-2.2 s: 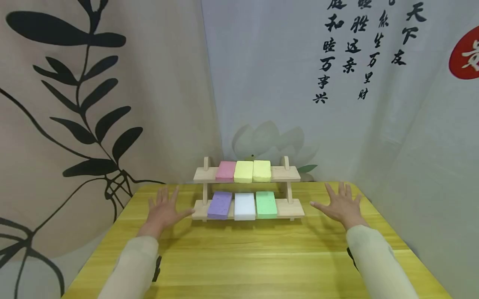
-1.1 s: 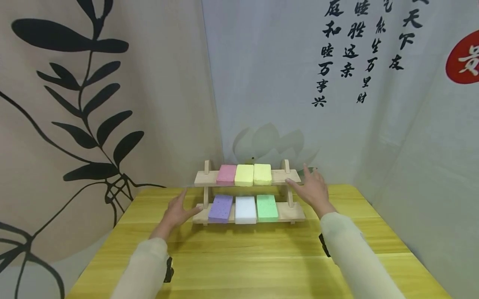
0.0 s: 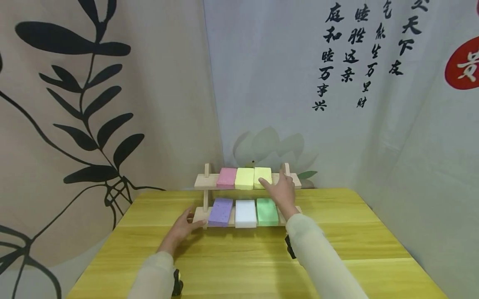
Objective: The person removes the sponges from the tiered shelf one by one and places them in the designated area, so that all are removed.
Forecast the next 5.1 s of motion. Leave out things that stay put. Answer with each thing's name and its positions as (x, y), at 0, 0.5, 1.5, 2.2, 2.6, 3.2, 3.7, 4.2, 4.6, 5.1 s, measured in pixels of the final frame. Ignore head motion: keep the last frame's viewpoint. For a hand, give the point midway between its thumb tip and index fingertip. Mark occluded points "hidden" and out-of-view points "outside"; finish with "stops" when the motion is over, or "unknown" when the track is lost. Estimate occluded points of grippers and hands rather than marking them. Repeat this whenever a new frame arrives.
yellow sponge: (263, 176) (262, 176) (263, 176) (268, 178) (280, 173) (317, 174) (320, 198) (315, 211) stops
right hand: (267, 173) (261, 177) (259, 180) (265, 182) (278, 178) (313, 179) (318, 201) (314, 213) (316, 215) (302, 183)

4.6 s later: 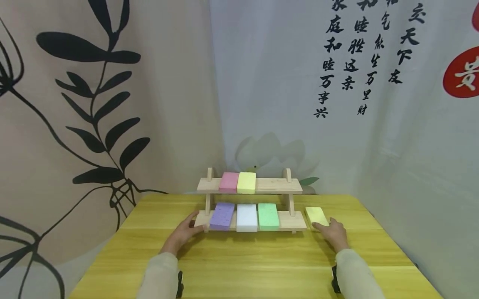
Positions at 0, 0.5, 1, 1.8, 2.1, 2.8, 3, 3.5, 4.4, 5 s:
yellow sponge: (246, 183) (246, 183) (246, 182) (266, 173) (311, 164) (337, 213) (335, 217) stops
right hand: (317, 220) (304, 188) (247, 182) (264, 177) (308, 169) (337, 215) (337, 218) (338, 197) (238, 180) (222, 186)

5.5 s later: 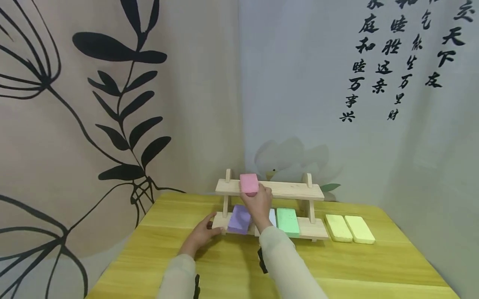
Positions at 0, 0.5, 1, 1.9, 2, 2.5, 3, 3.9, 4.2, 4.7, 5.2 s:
pink sponge: (249, 184) (273, 174) (305, 167) (379, 180) (383, 186) (391, 214) (387, 220) (380, 229) stops
right hand: (244, 188) (271, 180) (303, 173) (377, 185) (382, 191) (390, 217) unknown

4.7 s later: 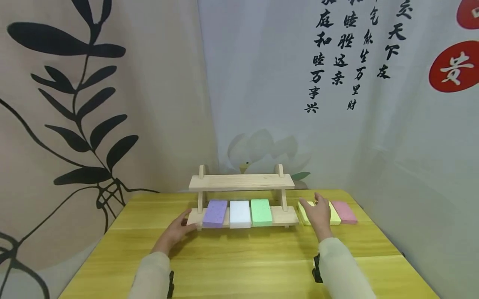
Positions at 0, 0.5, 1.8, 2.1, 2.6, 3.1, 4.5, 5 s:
green sponge: (261, 213) (261, 213) (261, 211) (261, 211) (268, 215) (276, 214) (325, 222) (325, 236)
right hand: (304, 196) (271, 205) (256, 216) (258, 216) (267, 220) (275, 220) (323, 229) (326, 242)

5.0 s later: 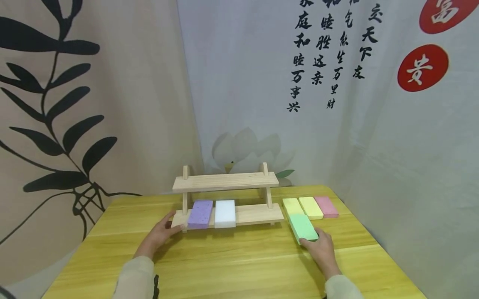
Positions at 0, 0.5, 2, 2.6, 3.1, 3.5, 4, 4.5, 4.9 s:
right hand: (304, 234) (301, 237) (261, 211) (237, 211) (225, 213) (218, 216) (218, 217) stops

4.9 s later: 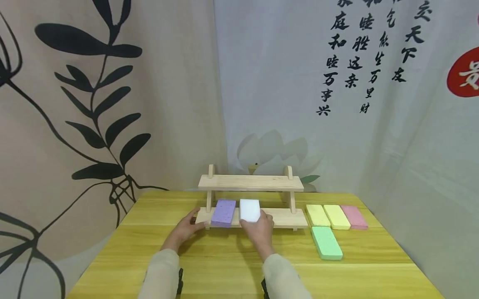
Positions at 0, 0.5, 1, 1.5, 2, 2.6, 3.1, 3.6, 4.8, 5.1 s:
white sponge: (250, 210) (251, 209) (254, 208) (266, 208) (281, 209) (304, 211) (323, 212) (347, 220) (351, 239) (351, 241)
right hand: (244, 216) (246, 214) (251, 213) (263, 211) (280, 212) (303, 215) (323, 216) (346, 222) (350, 242) (353, 241)

